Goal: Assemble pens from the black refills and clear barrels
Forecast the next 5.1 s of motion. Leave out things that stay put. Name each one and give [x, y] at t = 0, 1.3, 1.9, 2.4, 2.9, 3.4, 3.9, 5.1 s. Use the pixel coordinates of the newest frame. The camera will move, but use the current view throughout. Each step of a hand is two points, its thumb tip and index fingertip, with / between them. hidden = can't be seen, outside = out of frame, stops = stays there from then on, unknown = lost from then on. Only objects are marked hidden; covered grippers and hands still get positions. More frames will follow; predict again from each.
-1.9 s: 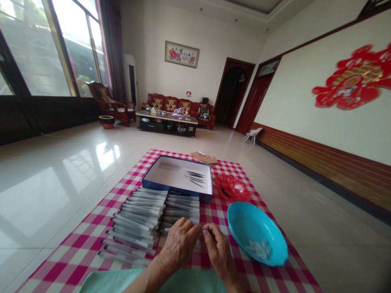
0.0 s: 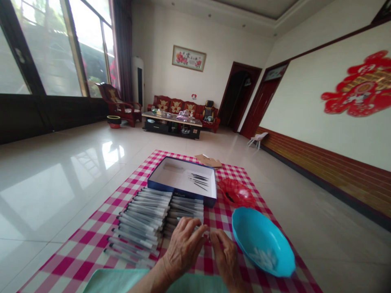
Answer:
clear pen barrel: [194, 232] [199, 223] [202, 230] [205, 233] [205, 233] [203, 233] [202, 233] [189, 235]
translucent pen cap: hidden hidden [229, 222] [221, 222] [217, 225] [213, 226] [211, 228] hidden
left hand: [203, 238]/[208, 232] [201, 226]/[205, 219] [203, 232]/[210, 228] [205, 236]/[213, 234] [206, 237]/[212, 238] [202, 236]/[204, 243] [198, 240]/[205, 231] [186, 238]/[189, 238]
right hand: [213, 233]/[209, 241] [259, 248]/[258, 252] [229, 224]/[229, 221] [225, 221]/[224, 217] [220, 225]/[218, 220] [215, 226]/[212, 223] [215, 226]/[213, 225] [212, 228]/[208, 223]

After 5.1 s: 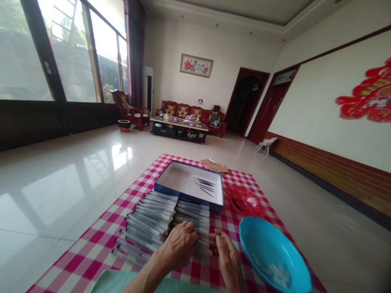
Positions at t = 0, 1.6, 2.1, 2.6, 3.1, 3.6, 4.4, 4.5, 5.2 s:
clear pen barrel: hidden hidden [184, 175] [182, 182] [180, 178] [192, 185] [207, 215] [206, 214] [199, 211]
black pen refill: hidden hidden hidden hidden hidden [209, 183] [229, 203] [222, 205] hidden
left hand: [191, 245]/[195, 245] [183, 188]/[182, 187] [184, 177]/[184, 175] [186, 175]/[186, 174] [183, 173]/[186, 177] [198, 182]/[199, 180] [208, 217]/[216, 214] [207, 216]/[214, 212] [203, 209]/[207, 206]

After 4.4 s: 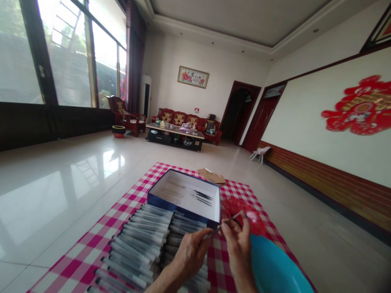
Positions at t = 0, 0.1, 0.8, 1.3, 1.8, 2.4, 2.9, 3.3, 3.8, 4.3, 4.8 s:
clear pen barrel: [205, 236] [203, 235] [195, 231] [196, 231] [194, 233] [195, 234] [194, 235] [194, 235] [192, 237] stops
small black end plug: hidden hidden hidden hidden [231, 204] [208, 226] [205, 228] [206, 229] [207, 231] hidden hidden
left hand: [206, 239]/[214, 235] [205, 238]/[213, 232] [201, 229]/[205, 225] [202, 232]/[205, 228] [200, 231]/[205, 227] [203, 233]/[209, 229] [200, 234]/[207, 229] [200, 233]/[205, 234] [204, 236]/[204, 243] stops
right hand: [225, 222]/[240, 211] [223, 222]/[232, 213] [219, 219]/[214, 213] [231, 209]/[233, 212] [231, 205]/[231, 205] [211, 227]/[208, 222] [207, 230]/[205, 226] [208, 230]/[206, 227] [209, 228]/[210, 241] stops

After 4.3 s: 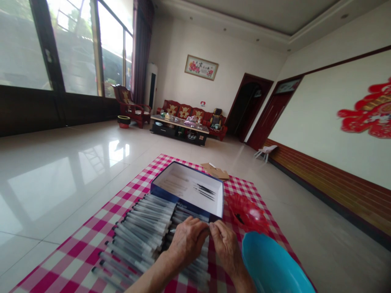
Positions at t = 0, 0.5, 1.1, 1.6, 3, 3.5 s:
clear pen barrel: [194, 230] [192, 231] [198, 224] [191, 213] [209, 236] [212, 243]
translucent pen cap: hidden hidden hidden hidden [254, 247] [231, 242]
left hand: [206, 230]/[205, 238] [205, 232]/[206, 237] [204, 220]/[206, 225] [193, 205]/[193, 200] [213, 236]/[218, 240] [215, 246]/[223, 251]
right hand: [212, 224]/[212, 237] [212, 224]/[213, 237] [226, 216]/[219, 227] [204, 222]/[194, 236] [257, 251]/[254, 252] [237, 241]/[231, 238]

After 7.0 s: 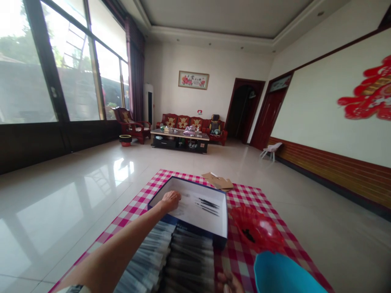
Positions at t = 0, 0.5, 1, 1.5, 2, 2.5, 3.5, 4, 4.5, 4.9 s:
clear pen barrel: hidden [179, 197] [194, 211] [197, 228] [181, 217] [181, 217] [216, 263] [207, 250] stops
black pen refill: hidden hidden hidden hidden hidden [200, 200] [243, 246] hidden hidden hidden
left hand: [181, 202]/[180, 198] [182, 202]/[182, 197] [195, 214]/[198, 218] [195, 240]/[202, 218] [183, 212]/[188, 221] [184, 212]/[190, 219] [224, 265]/[232, 274] [215, 248]/[219, 244] stops

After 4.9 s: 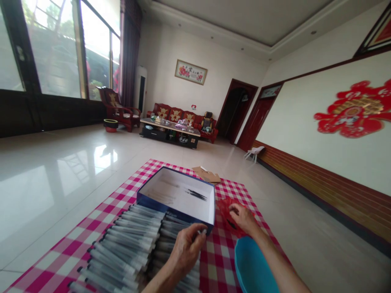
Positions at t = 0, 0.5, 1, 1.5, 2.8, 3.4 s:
clear pen barrel: [197, 235] [198, 235] [197, 237] [196, 238] [191, 240] [190, 241]
small black end plug: [230, 211] [212, 228] [209, 229] [207, 232] [206, 235] [208, 238]
left hand: [203, 233]/[207, 231] [205, 233]/[210, 231] [206, 235]/[211, 237] [204, 236]/[209, 242] [203, 238]/[203, 248] [203, 238]/[203, 247]
right hand: [231, 211]/[227, 210] [216, 228]/[213, 221] [213, 231]/[209, 224] [210, 233]/[207, 228] [210, 230]/[211, 244] [211, 230]/[212, 246]

